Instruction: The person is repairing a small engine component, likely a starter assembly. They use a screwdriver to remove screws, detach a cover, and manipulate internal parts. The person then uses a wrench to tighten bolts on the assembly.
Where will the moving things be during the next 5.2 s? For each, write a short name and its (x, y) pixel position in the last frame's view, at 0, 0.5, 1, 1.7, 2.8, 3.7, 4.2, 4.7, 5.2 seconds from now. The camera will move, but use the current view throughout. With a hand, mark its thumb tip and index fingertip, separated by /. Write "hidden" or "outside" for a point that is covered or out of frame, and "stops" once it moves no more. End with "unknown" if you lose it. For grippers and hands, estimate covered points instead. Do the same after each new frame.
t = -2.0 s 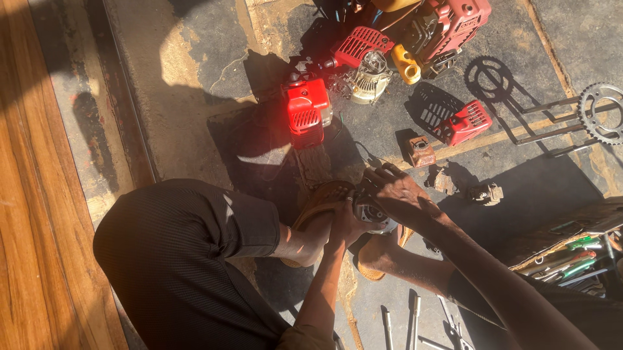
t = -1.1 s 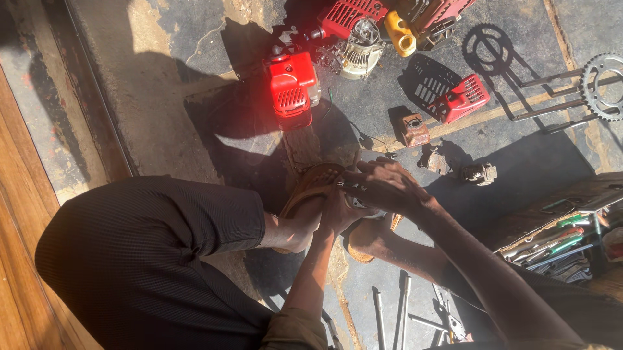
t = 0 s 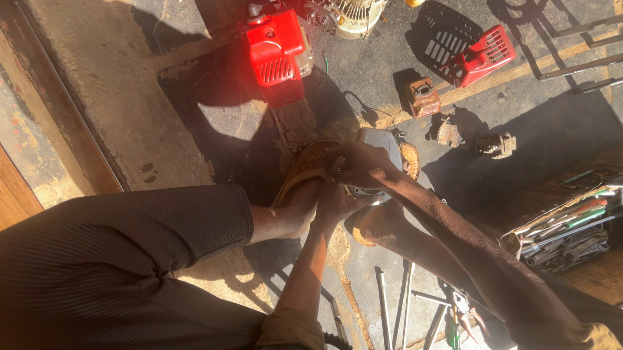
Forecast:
left hand: (380, 201)/(355, 161) (380, 202)/(354, 158) (379, 204)/(350, 166) (368, 197)/(346, 159) (357, 184)/(346, 156) (366, 208)/(365, 199) (365, 201)/(356, 187) (364, 195)/(351, 182) (365, 194)/(354, 178)
right hand: (339, 178)/(328, 172) (342, 173)/(337, 152) (353, 186)/(335, 163) (379, 220)/(363, 202) (371, 233)/(357, 202) (381, 228)/(378, 198) (377, 212)/(378, 203) (386, 219)/(387, 201) (378, 227)/(368, 198)

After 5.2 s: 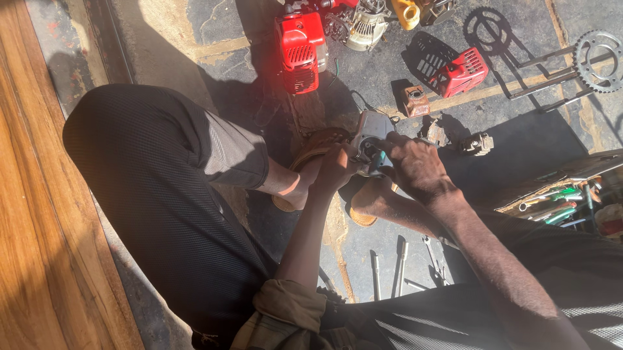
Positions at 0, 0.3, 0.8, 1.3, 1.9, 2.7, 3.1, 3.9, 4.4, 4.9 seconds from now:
green T-handle screwdriver: (377, 156) (376, 158) (378, 156) (378, 157) (376, 155) (380, 155) (377, 152) (372, 144) hidden hidden
right hand: (378, 170)/(372, 145) (381, 161)/(365, 143) (379, 162)/(391, 155) (385, 158)/(391, 159) (380, 160)/(385, 154) (385, 160)/(390, 155) (374, 196)/(381, 168) (371, 179)/(369, 146) (374, 166)/(366, 140) (382, 155)/(371, 142)

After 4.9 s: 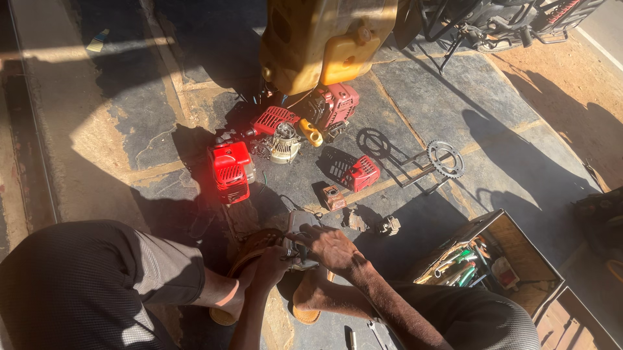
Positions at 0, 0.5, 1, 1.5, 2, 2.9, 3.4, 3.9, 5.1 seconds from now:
grey metal engine assembly: (299, 243) (297, 238) (301, 245) (304, 240) (306, 241) (305, 241) (305, 238) (306, 237) (315, 236)
left hand: (297, 259)/(294, 259) (298, 265)/(297, 266) (298, 265)/(293, 268) (303, 266)/(296, 264) (305, 264)/(299, 261) (304, 265)/(299, 262) (304, 264)/(298, 261) (303, 264)/(298, 260) (308, 239)/(329, 219)
right hand: (316, 251)/(306, 241) (315, 259)/(310, 251) (310, 266)/(304, 253) (314, 257)/(315, 255) (315, 253)/(306, 244) (312, 254)/(298, 242) (313, 254)/(300, 239) (311, 255)/(296, 240) (291, 266)/(290, 249)

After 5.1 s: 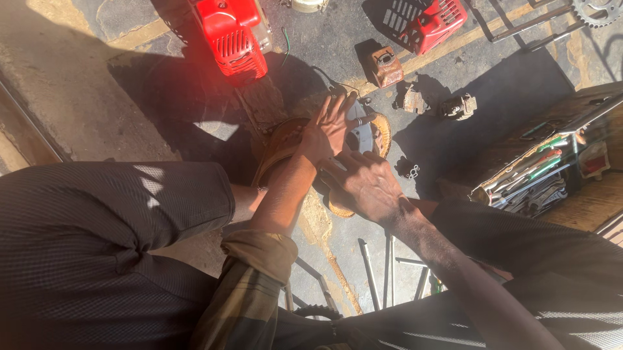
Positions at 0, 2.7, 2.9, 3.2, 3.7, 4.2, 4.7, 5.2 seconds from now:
grey metal engine assembly: (356, 131) (342, 147) (342, 151) (352, 151) (346, 145) (351, 141) stops
green T-handle screwdriver: (334, 170) hidden hidden hidden (356, 158) (379, 170) (382, 162) (383, 164)
left hand: (347, 134)/(376, 109) (332, 143)/(353, 123) (334, 144)/(354, 123) (343, 145)/(362, 124) (356, 154)/(361, 126) (376, 140)/(372, 108) stops

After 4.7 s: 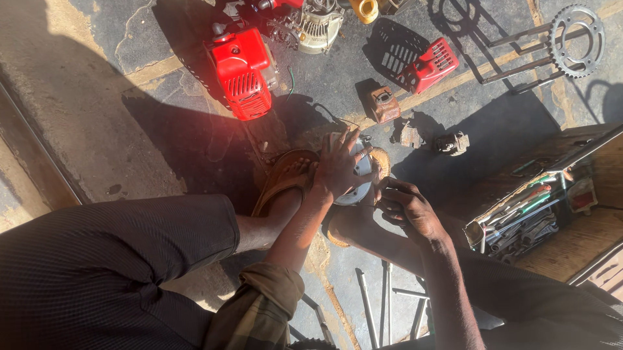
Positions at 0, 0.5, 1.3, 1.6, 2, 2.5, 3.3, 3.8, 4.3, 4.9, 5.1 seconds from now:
green T-handle screwdriver: (386, 202) (386, 203) (384, 215) (392, 207) (395, 208) (392, 210) (392, 210) (391, 216) (384, 214) (388, 207) (388, 211)
right hand: (382, 193)/(380, 197) (390, 191)/(385, 194) (381, 213)/(383, 200) (386, 208)/(386, 196) (387, 210)/(392, 197) (388, 212)/(390, 198) (385, 213)/(389, 198) (376, 212)/(394, 207) (378, 218)/(383, 202) (380, 212)/(386, 195) (378, 217)/(383, 190)

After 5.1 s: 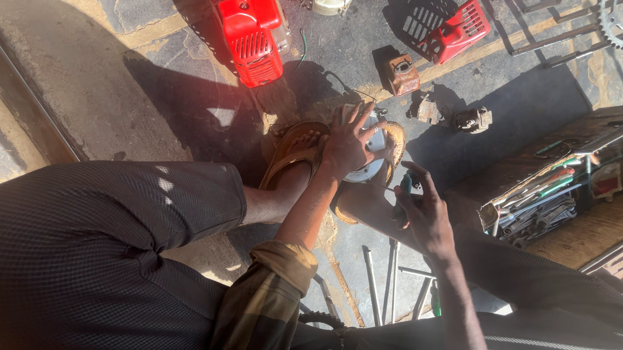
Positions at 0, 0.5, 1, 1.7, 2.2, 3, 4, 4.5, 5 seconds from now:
green T-handle screwdriver: (405, 189) (404, 193) (396, 183) hidden hidden (377, 185) (399, 192) (383, 192) (368, 186)
left hand: (383, 153)/(384, 124) (388, 156)/(383, 124) (387, 156)/(384, 122) (387, 151)/(381, 121) (383, 153)/(376, 131) (383, 150)/(376, 128) (383, 143)/(373, 121) stops
right hand: (394, 194)/(401, 167) (393, 198)/(408, 187) (393, 187)/(390, 163) (388, 202)/(376, 192) (382, 189)/(364, 177) (381, 196)/(372, 172) (400, 183)/(395, 176) (378, 213)/(374, 204) (377, 221)/(385, 220)

